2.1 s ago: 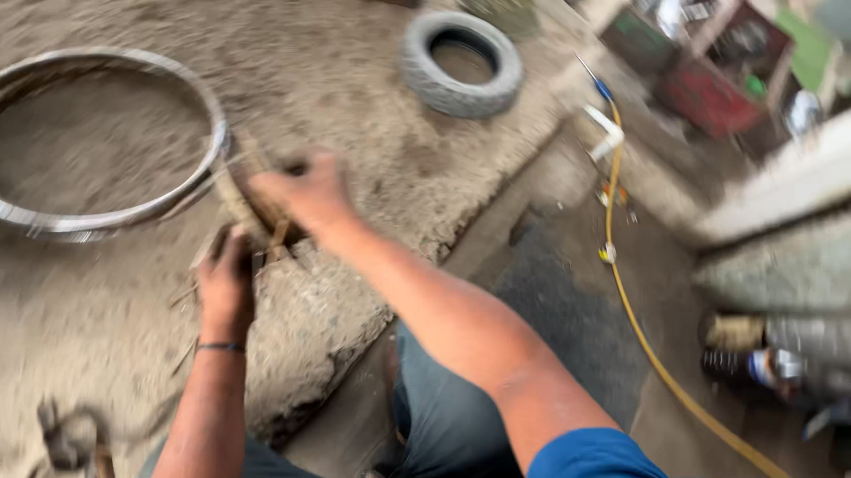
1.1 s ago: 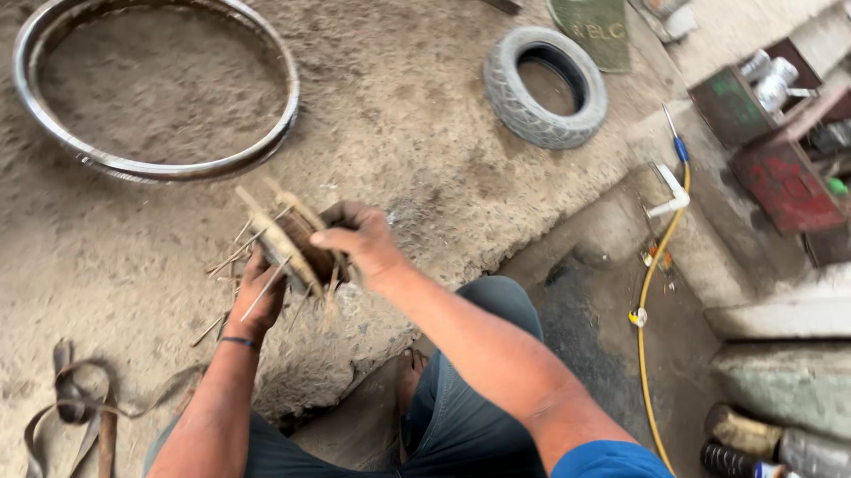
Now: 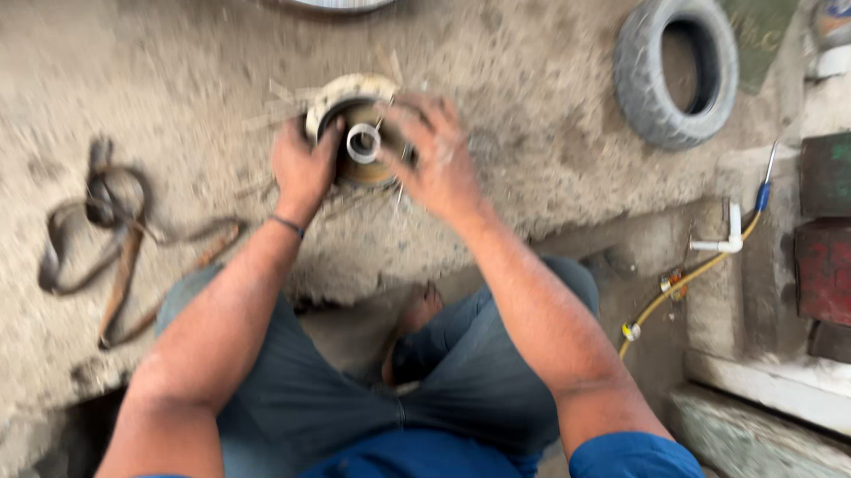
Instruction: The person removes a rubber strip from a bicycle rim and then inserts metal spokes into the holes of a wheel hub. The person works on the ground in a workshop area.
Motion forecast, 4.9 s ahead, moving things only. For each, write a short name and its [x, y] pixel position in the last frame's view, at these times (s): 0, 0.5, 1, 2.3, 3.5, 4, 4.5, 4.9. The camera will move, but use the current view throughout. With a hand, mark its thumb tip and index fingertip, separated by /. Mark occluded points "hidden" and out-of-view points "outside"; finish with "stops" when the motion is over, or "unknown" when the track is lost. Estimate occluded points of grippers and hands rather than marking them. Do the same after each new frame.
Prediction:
cream metal wheel hub: [360, 133] [366, 136] [370, 145] [361, 130] [365, 142] [362, 142] [338, 120] [345, 122]
left hand: [340, 123]/[313, 116] [343, 126]/[315, 129] [343, 129]/[321, 106] [329, 117]/[302, 92] [337, 129]/[313, 101] [335, 128]/[313, 101] [306, 114]/[295, 106] [314, 115]/[301, 100]
right hand: [384, 151]/[388, 113] [379, 149]/[386, 142] [436, 93]/[442, 85] [431, 85]/[430, 87] [449, 69]/[459, 39] [432, 79]/[438, 59] [381, 137]/[378, 113] [383, 108]/[409, 60]

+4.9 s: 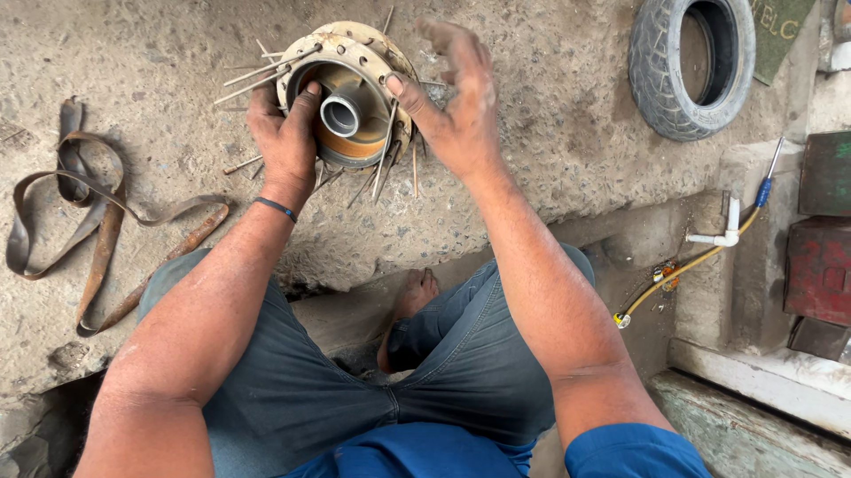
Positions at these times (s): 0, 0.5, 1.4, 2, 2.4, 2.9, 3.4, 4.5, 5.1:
cream metal wheel hub: [346, 97] [354, 111] [348, 107] [341, 98] [349, 118] [354, 104] [351, 102] [417, 75] [329, 75]
left hand: [313, 88]/[298, 71] [321, 95]/[310, 78] [318, 93]/[315, 79] [306, 90]/[309, 82] [323, 98]/[307, 84] [321, 92]/[310, 85] [315, 87]/[307, 76] [380, 109]/[371, 84] [248, 70]/[282, 41]
right hand: [392, 83]/[421, 29] [421, 72]/[405, 76] [397, 111]/[429, 33] [341, 210]/[332, 164] [353, 152]/[349, 134] [383, 107]/[430, 29] [426, 81]/[460, 43] [446, 89]/[428, 93] [421, 87]/[409, 89]

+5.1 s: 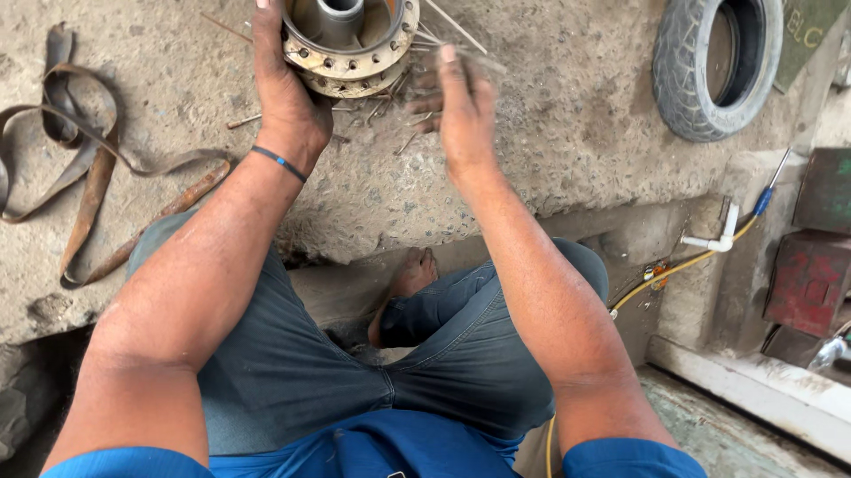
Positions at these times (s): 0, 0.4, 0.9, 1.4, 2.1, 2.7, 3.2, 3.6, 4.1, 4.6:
cream metal wheel hub: [347, 29] [355, 34] [359, 42] [358, 50] [357, 46] [358, 45] [371, 72] [331, 36] [345, 37] [331, 30]
left hand: [260, 11]/outside [270, 20]/outside [274, 20]/[311, 2] [276, 23]/[307, 5] [281, 18]/[305, 13] [292, 18]/[310, 23] [302, 34]/[330, 30] [241, 19]/outside [251, 14]/outside [241, 12]/outside
right hand: [446, 52]/[429, 55] [427, 71]/[437, 53] [408, 101]/[431, 46] [428, 85]/[433, 64] [401, 99]/[420, 88] [398, 89]/[408, 85] [483, 28]/[487, 32] [427, 70]/[438, 65] [431, 64]/[454, 42] [423, 48]/[443, 23]

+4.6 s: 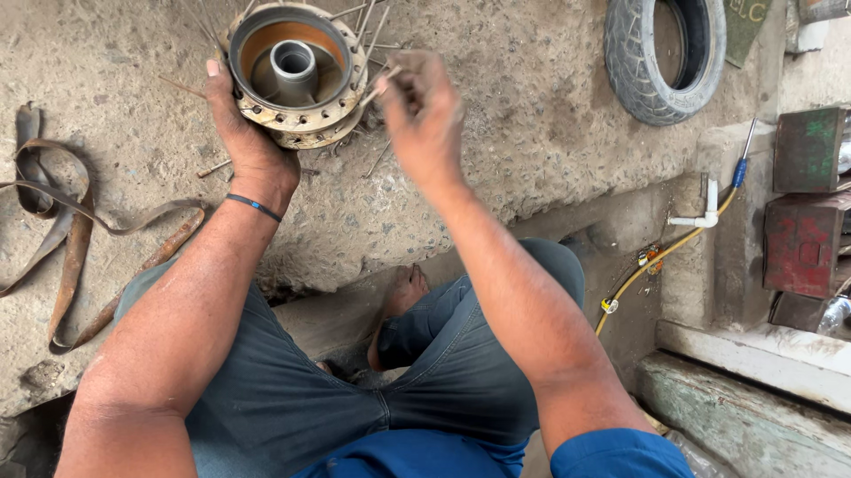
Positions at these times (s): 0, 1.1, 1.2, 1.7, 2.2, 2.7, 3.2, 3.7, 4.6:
cream metal wheel hub: [296, 74] [307, 83] [306, 85] [313, 89] [319, 93] [307, 93] [300, 94] [303, 97] [313, 90]
left hand: [210, 70]/[254, 46] [220, 81]/[258, 56] [216, 82]/[259, 55] [218, 82]/[263, 52] [223, 84]/[273, 55] [208, 86]/[256, 57] [207, 88]/[260, 60] [210, 85]/[265, 61] [224, 75]/[272, 54]
right hand: [382, 80]/[399, 55] [381, 85]/[385, 82] [392, 76]/[397, 83] [390, 84]/[395, 82] [405, 74]/[401, 70] [382, 82]/[386, 67] [377, 92]/[359, 68] [331, 136]/[297, 116] [402, 84]/[417, 58]

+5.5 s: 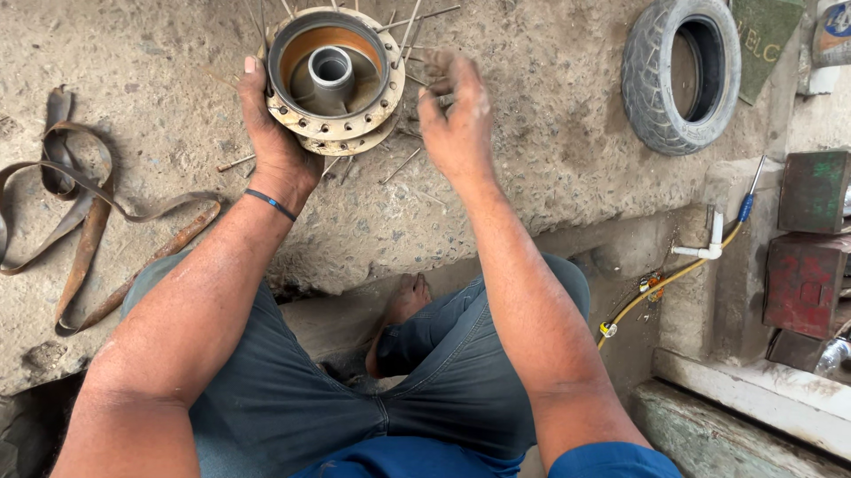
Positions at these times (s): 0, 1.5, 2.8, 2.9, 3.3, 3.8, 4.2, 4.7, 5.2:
cream metal wheel hub: [334, 80] [306, 70] [326, 80] [327, 78] [334, 87] [337, 89] [332, 88] [321, 82] [341, 104]
left hand: [248, 65]/[303, 50] [216, 65]/[266, 37] [243, 50]/[294, 37] [242, 52]/[302, 39] [249, 58]/[300, 45] [254, 59]/[306, 48] [246, 61]/[305, 48] [228, 59]/[297, 36] [259, 64]/[329, 59]
right hand: [428, 95]/[433, 58] [404, 96]/[410, 91] [386, 83]/[404, 82] [381, 76]/[399, 78] [483, 30]/[481, 43] [407, 64]/[413, 59] [383, 70]/[385, 46] [419, 66]/[418, 56] [403, 65]/[398, 45]

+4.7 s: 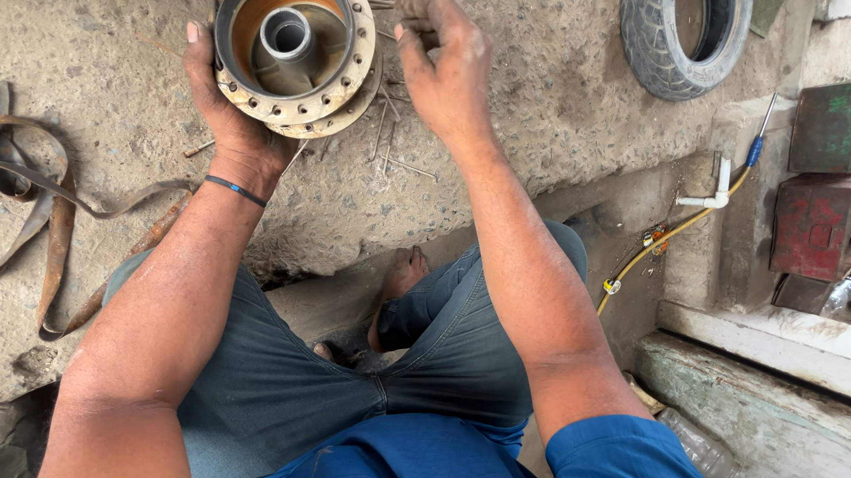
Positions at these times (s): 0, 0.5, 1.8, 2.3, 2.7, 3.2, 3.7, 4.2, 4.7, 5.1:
cream metal wheel hub: [295, 56] [319, 78] [317, 103] [302, 67] [293, 70] [287, 52] [323, 80] [322, 82] [323, 113] [324, 108]
left hand: [188, 37]/[264, 5] [222, 40]/[302, 28] [214, 44]/[313, 33] [181, 35]/[282, 12] [177, 43]/[280, 4] [166, 34]/[270, 14] [219, 40]/[294, 36] [209, 40]/[298, 42] [229, 38]/[327, 50] [229, 45]/[322, 43]
right hand: [402, 28]/[399, 16] [383, 28]/[376, 5] [416, 2]/[410, 8] [462, 10]/[457, 12] [450, 25]/[450, 23] [384, 61]/[381, 40] [362, 61]/[360, 27] [422, 27]/outside [381, 31]/[374, 13] [397, 28]/outside

